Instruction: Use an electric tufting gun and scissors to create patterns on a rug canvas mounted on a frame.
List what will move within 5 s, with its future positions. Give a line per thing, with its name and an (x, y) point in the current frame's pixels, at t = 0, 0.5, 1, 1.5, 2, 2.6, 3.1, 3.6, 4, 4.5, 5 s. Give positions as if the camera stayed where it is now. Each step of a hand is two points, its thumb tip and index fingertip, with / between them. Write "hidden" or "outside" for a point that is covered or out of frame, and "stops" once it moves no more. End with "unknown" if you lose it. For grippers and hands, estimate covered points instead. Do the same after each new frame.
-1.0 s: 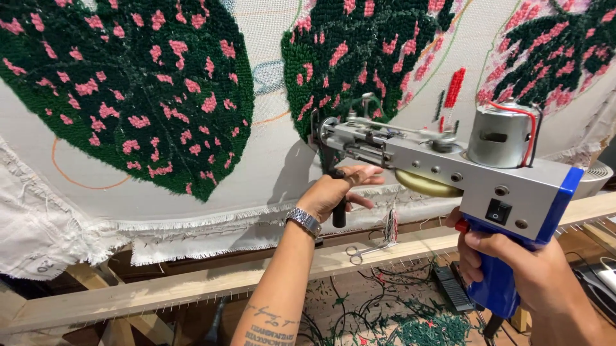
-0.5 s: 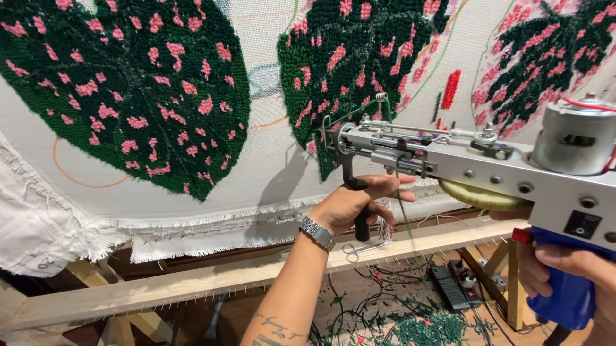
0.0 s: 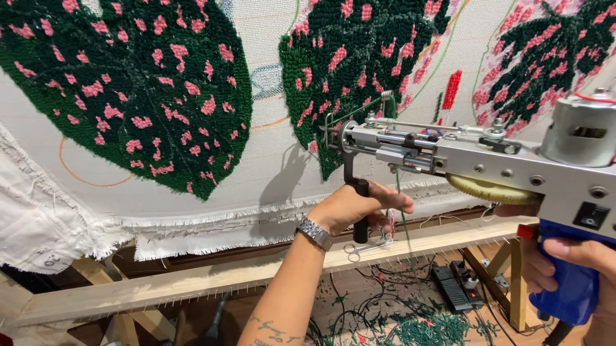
silver and blue electric tufting gun: (520, 179) (497, 182) (490, 182) (448, 181) (484, 185) (475, 184) (456, 182) (452, 182) (462, 180) (500, 187) (529, 180)
left hand: (396, 199)/(405, 200) (391, 203)/(397, 212) (387, 199)/(395, 206) (369, 178)/(377, 184) (386, 193)/(396, 192) (382, 192)/(392, 193) (372, 179)/(381, 180) (369, 176)/(376, 177) (372, 171)/(379, 171) (392, 186)/(393, 186) (403, 191)/(415, 198)
right hand: (551, 246)/(511, 218) (528, 241)/(499, 219) (520, 239)/(497, 224) (460, 234)/(449, 219) (510, 244)/(485, 225) (501, 245)/(486, 233) (465, 237)/(456, 224) (460, 235)/(449, 225) (472, 235)/(463, 225) (529, 253)/(502, 223) (563, 251)/(519, 223)

